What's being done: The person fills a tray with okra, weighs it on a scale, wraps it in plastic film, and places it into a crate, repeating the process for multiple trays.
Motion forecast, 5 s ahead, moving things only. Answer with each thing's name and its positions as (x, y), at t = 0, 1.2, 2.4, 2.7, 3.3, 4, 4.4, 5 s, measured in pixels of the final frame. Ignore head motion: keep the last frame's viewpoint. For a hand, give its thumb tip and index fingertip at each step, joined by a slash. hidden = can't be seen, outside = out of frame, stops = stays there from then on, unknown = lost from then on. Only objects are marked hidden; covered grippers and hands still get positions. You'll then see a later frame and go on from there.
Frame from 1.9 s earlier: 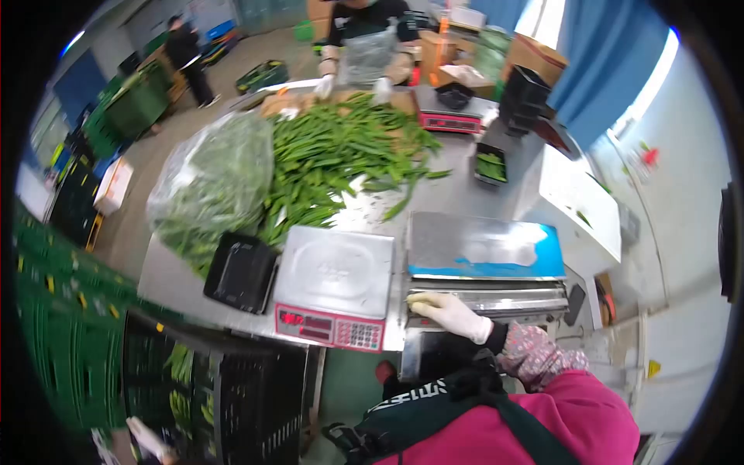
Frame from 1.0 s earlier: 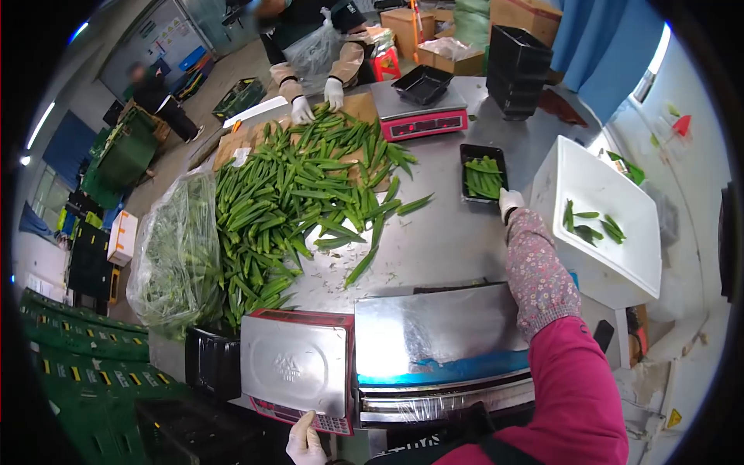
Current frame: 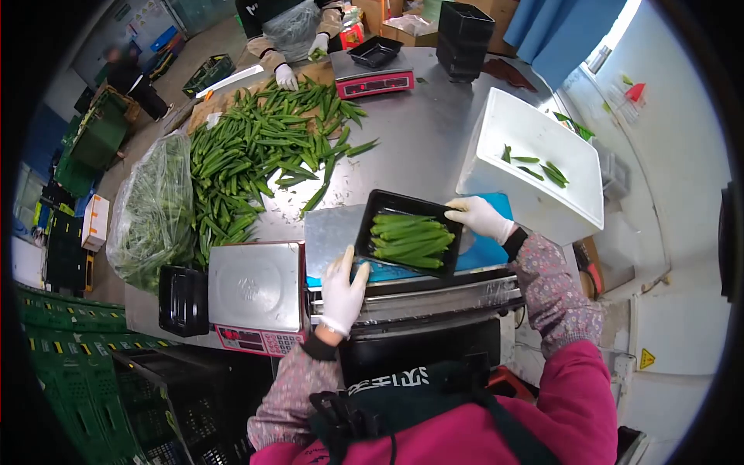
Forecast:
okra pod: (315, 199) (315, 199) (318, 195) (300, 175) hidden hidden hidden hidden
left hand: (361, 267)/(349, 245) (374, 257)/(369, 255) (311, 209)/(304, 205) (298, 184)/(298, 184) (376, 250)/(360, 224) (348, 309)/(312, 289) (337, 311)/(308, 292) (334, 321)/(343, 311)
right hand: (449, 218)/(445, 215) (427, 211)/(426, 205) (468, 187)/(465, 186) (467, 186)/(465, 187) (468, 186)/(468, 189) (489, 289)/(505, 273) (450, 255)/(454, 236) (497, 294)/(491, 293)

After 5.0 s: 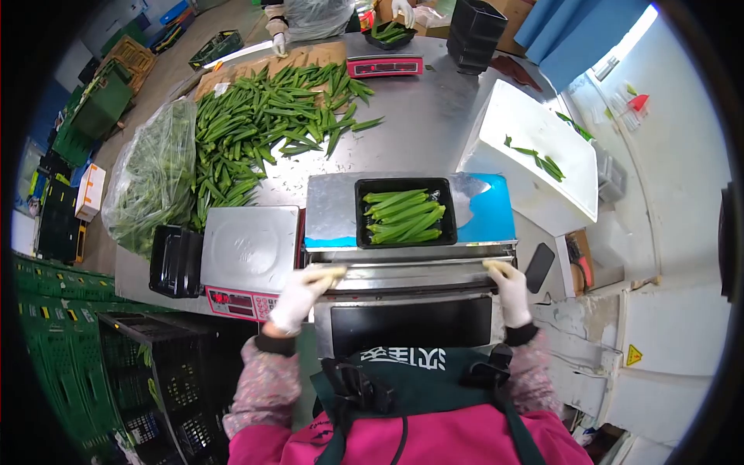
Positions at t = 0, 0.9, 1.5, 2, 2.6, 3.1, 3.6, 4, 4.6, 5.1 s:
black tray of okra: (405, 213) (405, 213) (405, 213) (405, 213) (410, 213) (413, 289) (400, 349) (405, 344) (381, 350) (210, 359)
sheet of clear plastic film: (413, 274) (407, 265) (428, 192) (404, 213) (408, 215) (412, 289) (400, 347) (405, 344) (383, 349) (219, 348)
left hand: (331, 280)/(341, 271) (322, 305)/(325, 291) (261, 199)/(261, 155) (358, 193)/(358, 185) (364, 218)/(361, 200) (361, 302)/(352, 284) (329, 353)/(334, 347) (369, 354)/(377, 343) (339, 359)/(344, 343) (204, 386)/(191, 372)
right hand: (492, 267)/(486, 266) (489, 261)/(489, 260) (559, 187)/(552, 181) (448, 188)/(449, 191) (463, 215)/(455, 210) (477, 283)/(470, 270) (475, 335)/(466, 337) (440, 347)/(431, 348) (422, 308)/(421, 313) (251, 333)/(242, 310)

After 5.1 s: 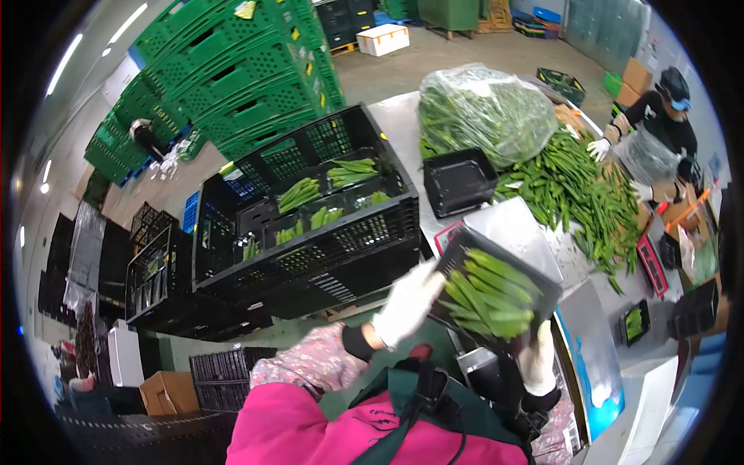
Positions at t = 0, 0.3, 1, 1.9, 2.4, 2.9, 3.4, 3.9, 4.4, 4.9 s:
black tray of okra: (493, 291) (274, 177) (237, 204) hidden hidden hidden hidden hidden hidden hidden
black tray of okra: (635, 322) (635, 322) (635, 322) (635, 322) (639, 307) (602, 376) (606, 378) (606, 378) (591, 372) (593, 377)
sheet of clear plastic film: (493, 291) (266, 172) (240, 197) hidden hidden hidden hidden hidden hidden hidden
sheet of clear plastic film: hidden hidden hidden hidden hidden hidden (565, 399) (615, 414) (599, 373) (601, 379)
left hand: (438, 284)/(437, 262) (242, 188)/(246, 188) (218, 204)/(216, 200) (520, 258)/(536, 245) (562, 286)/(575, 277) (585, 359)/(588, 348) (554, 363)/(569, 331) (600, 365)/(608, 362) (606, 331)/(601, 330) (597, 349)/(603, 336)
right hand: (543, 323)/(533, 298) (515, 301)/(497, 292) (492, 329)/(482, 327) (627, 335)/(620, 337) (640, 335)/(636, 336) (612, 393)/(606, 397) (576, 434)/(585, 437) outside (619, 389)/(614, 394) (609, 410)/(610, 402)

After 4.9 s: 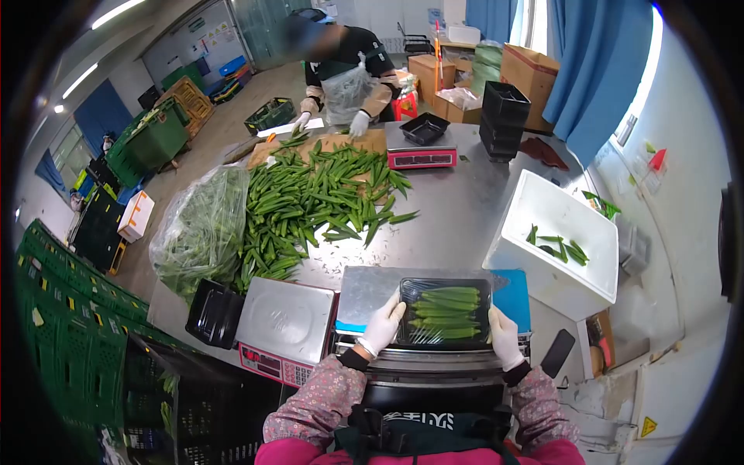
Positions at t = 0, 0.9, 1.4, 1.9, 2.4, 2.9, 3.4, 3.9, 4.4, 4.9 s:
black tray of okra: (444, 313) (417, 424) (422, 419) (380, 405) (173, 392) (156, 451) stops
sheet of clear plastic film: (444, 313) (414, 427) (414, 426) (364, 417) (159, 405) (152, 452) hidden hidden hidden hidden
left hand: (404, 307)/(401, 288) (365, 431)/(370, 420) (373, 426)/(392, 410) (331, 424)/(344, 406) (158, 435)/(151, 424) (140, 456)/(134, 459) (134, 420)/(123, 410) (216, 326)/(214, 323) (211, 325)/(210, 326) (212, 321)/(210, 316)
right hand: (492, 314)/(487, 304) (475, 433)/(466, 431) (458, 429)/(449, 424) (385, 401)/(375, 396) (265, 397)/(265, 372) (297, 376)/(300, 375) (311, 384)/(310, 385) (341, 377)/(339, 375) (387, 238)/(385, 242) (359, 205)/(382, 203)

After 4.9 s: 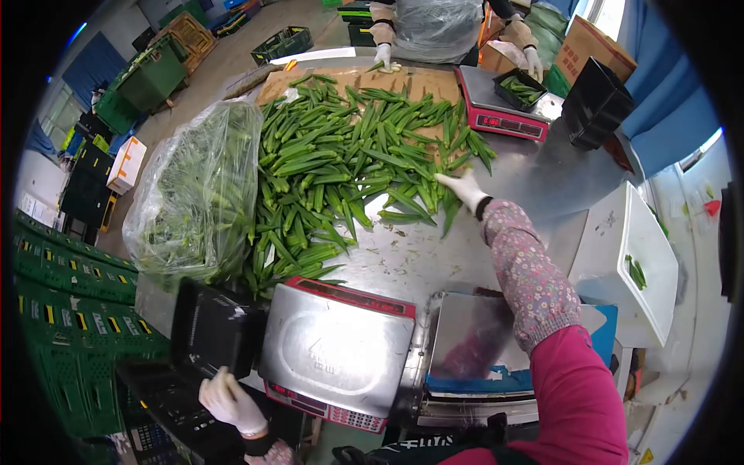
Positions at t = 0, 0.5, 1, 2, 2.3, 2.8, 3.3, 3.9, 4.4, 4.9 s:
black plastic tray: (214, 331) (333, 351) (333, 353) (343, 333) (335, 344) stops
handful of okra pods: hidden (406, 190) (419, 193) (335, 340) (339, 348) stops
small bunch of okra pods: hidden hidden hidden (439, 218) (439, 218) (436, 218) (467, 181) (461, 180) (336, 323) (350, 322)
left hand: (228, 376)/(224, 371) (340, 398)/(335, 388) (341, 401)/(337, 390) (315, 379)/(284, 342) (305, 388)/(275, 359) (313, 373)/(313, 363) (292, 385)/(288, 368) (288, 396)/(283, 381) (285, 393)/(281, 378) (254, 426)/(245, 413)
right hand: (438, 177)/(461, 175) (393, 200)/(432, 163) (421, 208)/(435, 172) (363, 349)/(328, 321) (373, 254)/(369, 243) (443, 227)/(451, 221) (459, 189)/(471, 192) (441, 198)/(459, 190) (344, 340)/(334, 317) (385, 232)/(397, 218)

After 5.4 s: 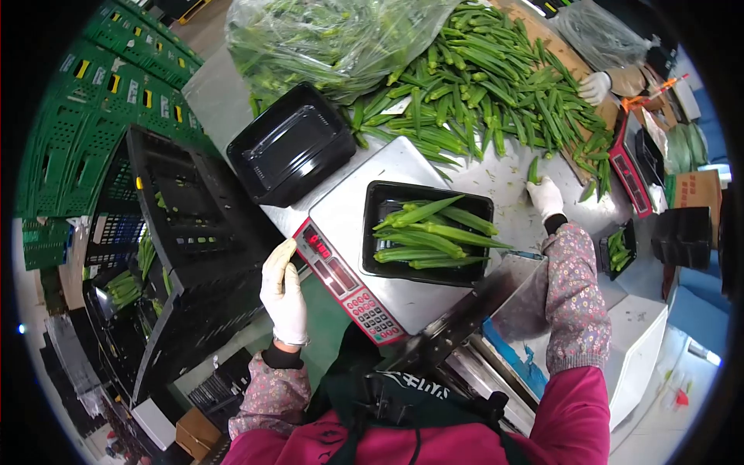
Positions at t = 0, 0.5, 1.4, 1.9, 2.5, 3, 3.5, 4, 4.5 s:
black plastic tray: (428, 234) (430, 235) (433, 235) (550, 351) (560, 368) (560, 368) (560, 368) (556, 370) (503, 430)
handful of okra pods: (418, 245) (436, 244) (423, 238) (540, 347) (549, 357) (549, 357) (549, 357) (551, 368) (497, 426)
small bunch of okra pods: (442, 222) (450, 222) (436, 215) (562, 339) (570, 359) (570, 359) (570, 359) (569, 366) (516, 426)
sheet of clear plastic film: hidden hidden hidden hidden (521, 423) (520, 423) (587, 380) (563, 380) (510, 442)
left hand: (290, 265)/(294, 246) (401, 234)/(413, 203) (372, 256)/(364, 230) (515, 354)/(530, 326) (514, 381)/(530, 360) (483, 400)/(498, 387) (583, 342)/(597, 327) (559, 344)/(564, 327) (491, 422)/(510, 400)
right hand: (528, 182)/(538, 181) (491, 256)/(495, 230) (489, 251)/(492, 239) (570, 377)/(576, 366) (565, 422)/(576, 419) (541, 440)/(542, 433) (605, 394)/(611, 383) (586, 391)/(586, 384) (531, 453)/(534, 437)

